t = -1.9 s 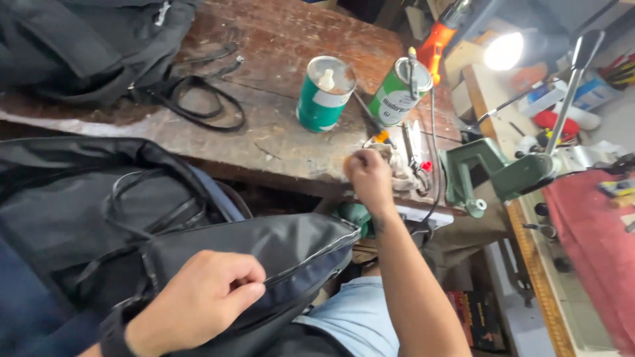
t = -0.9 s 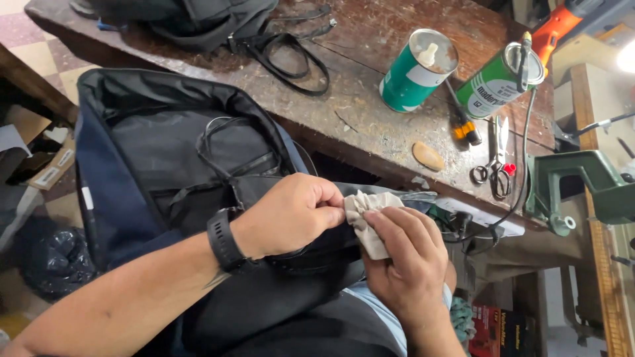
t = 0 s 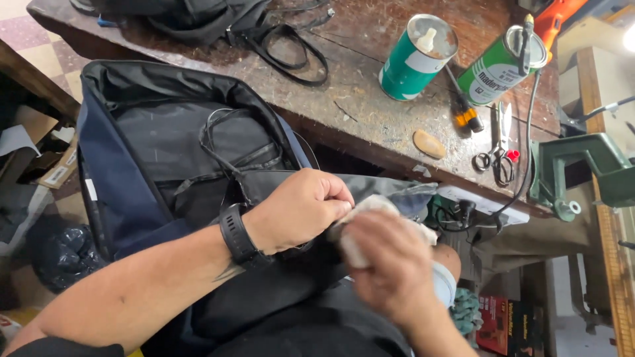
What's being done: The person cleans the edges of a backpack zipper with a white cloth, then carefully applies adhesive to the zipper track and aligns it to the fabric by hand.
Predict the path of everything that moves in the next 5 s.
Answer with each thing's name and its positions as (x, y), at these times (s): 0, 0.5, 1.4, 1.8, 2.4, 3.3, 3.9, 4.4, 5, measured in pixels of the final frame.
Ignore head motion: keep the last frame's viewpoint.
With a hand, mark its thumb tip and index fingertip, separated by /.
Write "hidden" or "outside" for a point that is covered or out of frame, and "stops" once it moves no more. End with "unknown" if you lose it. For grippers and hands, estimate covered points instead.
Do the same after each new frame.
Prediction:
navy and black backpack: (233, 193) (231, 195) (232, 197) (229, 197) (229, 199) (231, 201) (231, 201) (228, 219) (229, 219)
white cloth: (377, 223) (375, 223) (381, 223) (398, 276) (390, 274) (376, 270) (379, 262) (379, 258) (382, 249)
left hand: (340, 208)/(343, 221) (343, 207)/(346, 219) (339, 215)/(336, 228) (331, 220)/(335, 233) (329, 239)/(331, 231) (321, 232)/(328, 226) (317, 211)/(323, 214) (253, 202)/(253, 187) (289, 158)/(296, 146)
right hand: (349, 247)/(345, 232) (352, 241)/(349, 227) (369, 220)/(369, 212) (422, 243)/(423, 216) (370, 237)/(366, 223) (368, 235)/(375, 208) (378, 229)/(388, 204) (379, 214)/(389, 179) (385, 203)/(389, 180)

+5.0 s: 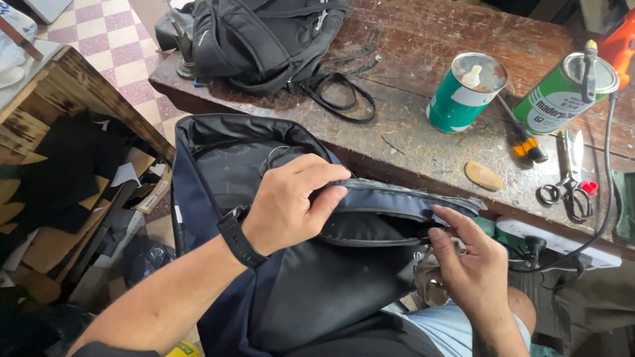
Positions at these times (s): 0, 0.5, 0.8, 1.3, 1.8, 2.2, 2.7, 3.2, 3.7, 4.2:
navy and black backpack: (288, 238) (284, 229) (282, 223) (289, 225) stops
white cloth: (432, 278) (495, 250) (415, 247) (422, 242) (416, 238) (407, 240) (408, 238) (404, 242) (425, 237) (426, 254)
left hand: (339, 186)/(346, 176) (350, 203)/(355, 198) (372, 217)/(376, 209) (393, 230)/(395, 221) (399, 229)/(401, 218) (396, 227)/(399, 216) (401, 229)/(406, 219) (400, 231)/(405, 220) (395, 224)/(398, 214) (398, 225)/(400, 216)
right hand: (434, 231)/(438, 209) (565, 208)/(560, 212) (397, 254)/(408, 240) (408, 248)/(409, 245) (408, 252)/(396, 246) (400, 249)/(397, 247) (387, 255)/(385, 250) (388, 271)/(376, 261) (410, 249)/(409, 243) (415, 249)/(416, 242)

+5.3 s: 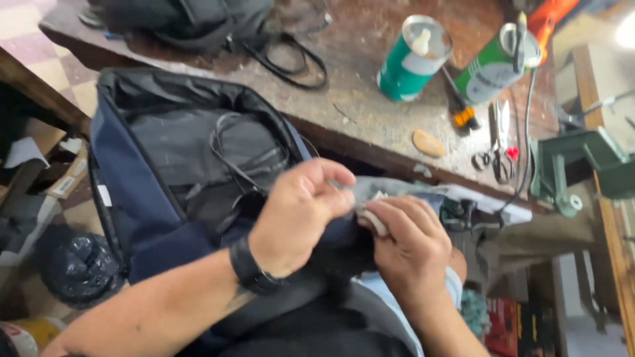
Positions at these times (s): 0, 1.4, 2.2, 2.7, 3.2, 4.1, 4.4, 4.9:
navy and black backpack: (238, 203) (245, 200) (246, 198) (249, 174) (229, 191) (231, 202) (238, 202) (240, 204)
white cloth: (374, 215) (393, 210) (365, 222) (490, 152) stops
tan oval rubber piece: (428, 143) (428, 143) (428, 143) (428, 143) (409, 158) (361, 199) (358, 208) (350, 227)
left hand: (351, 197)/(352, 184) (344, 198)/(347, 179) (343, 203)/(347, 185) (339, 216)/(344, 181) (291, 170)/(289, 179) (301, 182)/(302, 206) (323, 186)/(306, 215) (337, 195)/(315, 223)
right hand: (368, 211)/(369, 208) (405, 222)/(390, 204) (358, 228)/(356, 219) (447, 131)/(451, 117) (439, 150)/(427, 160) (365, 196)/(365, 193) (370, 206)/(361, 206) (371, 235)/(358, 223)

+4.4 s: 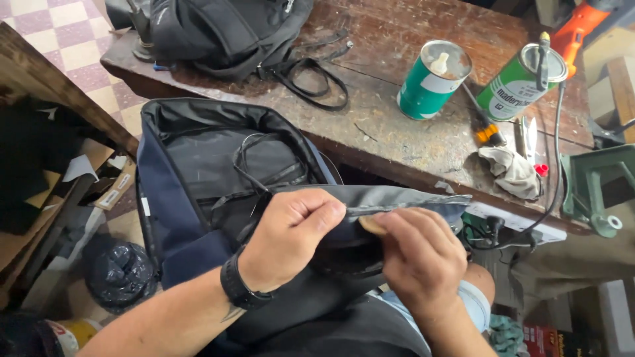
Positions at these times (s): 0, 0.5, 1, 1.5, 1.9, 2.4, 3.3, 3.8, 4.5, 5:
tan oval rubber piece: (373, 225) (364, 242) (376, 249) (374, 248) (364, 261) (397, 244) (393, 240) (389, 240) (396, 236) (367, 254)
left hand: (340, 204)/(323, 230) (353, 213)/(332, 238) (353, 224)/(327, 247) (356, 223)/(328, 243) (366, 230)/(350, 254) (359, 229)/(326, 245) (354, 222)/(331, 246) (358, 226)/(332, 248) (354, 219)/(344, 245) (357, 225)/(343, 247)
right hand: (384, 224)/(375, 223) (384, 250)/(372, 239) (387, 250)/(386, 243) (389, 257)/(381, 242) (387, 298)/(375, 261) (423, 246)/(406, 240) (397, 233)/(398, 237) (408, 242)/(396, 232) (429, 246)/(404, 231) (394, 278)/(377, 252)

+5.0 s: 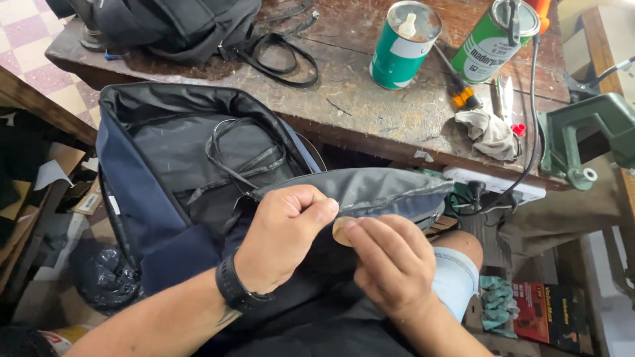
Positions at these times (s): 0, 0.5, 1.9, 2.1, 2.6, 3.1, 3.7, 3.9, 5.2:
tan oval rubber piece: (345, 231) (375, 220) (353, 233) (382, 219) (379, 213) (363, 216) (404, 210) (408, 211) (395, 218)
left hand: (333, 203)/(320, 227) (349, 235)/(350, 215) (337, 207)/(338, 226) (333, 203)/(313, 225) (332, 206)/(338, 219) (329, 201)/(328, 223) (337, 209)/(329, 215) (340, 208)/(340, 219) (353, 225)/(368, 231)
right hand: (370, 253)/(352, 228) (404, 233)/(381, 216) (379, 248)/(357, 227) (400, 213)/(386, 214) (411, 221)/(381, 207) (368, 211)/(367, 208) (413, 209)/(411, 207) (415, 207)/(415, 205) (416, 222)/(395, 211)

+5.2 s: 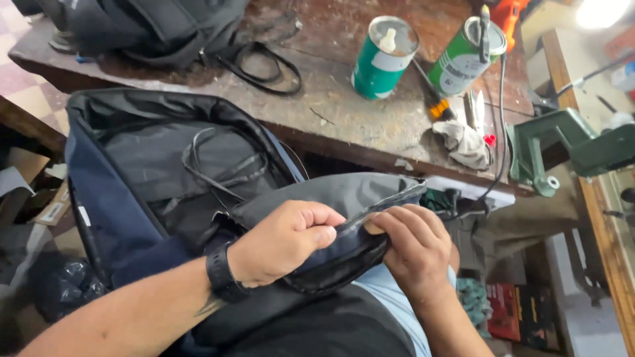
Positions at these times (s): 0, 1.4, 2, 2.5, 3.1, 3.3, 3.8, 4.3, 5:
navy and black backpack: (218, 216) (207, 219) (209, 219) (209, 218) (216, 206) (222, 199) (229, 203) (235, 213) (240, 213)
tan oval rubber piece: (375, 225) (343, 247) (359, 231) (357, 233) (399, 230) (385, 236) (405, 249) (394, 252) (391, 244)
left hand: (335, 233)/(349, 238) (330, 236)/(347, 226) (328, 227)/(348, 227) (328, 233)/(347, 227) (319, 231)/(337, 229) (329, 232)/(341, 232) (342, 220)/(340, 231) (376, 214)/(372, 227) (379, 218)/(384, 229)
right hand: (396, 229)/(375, 218) (363, 278)/(349, 239) (377, 242)/(360, 224) (378, 237)/(358, 227) (397, 223)/(401, 227) (387, 233)/(388, 231) (410, 241)/(410, 228) (401, 234)/(402, 226) (405, 222)/(403, 213)

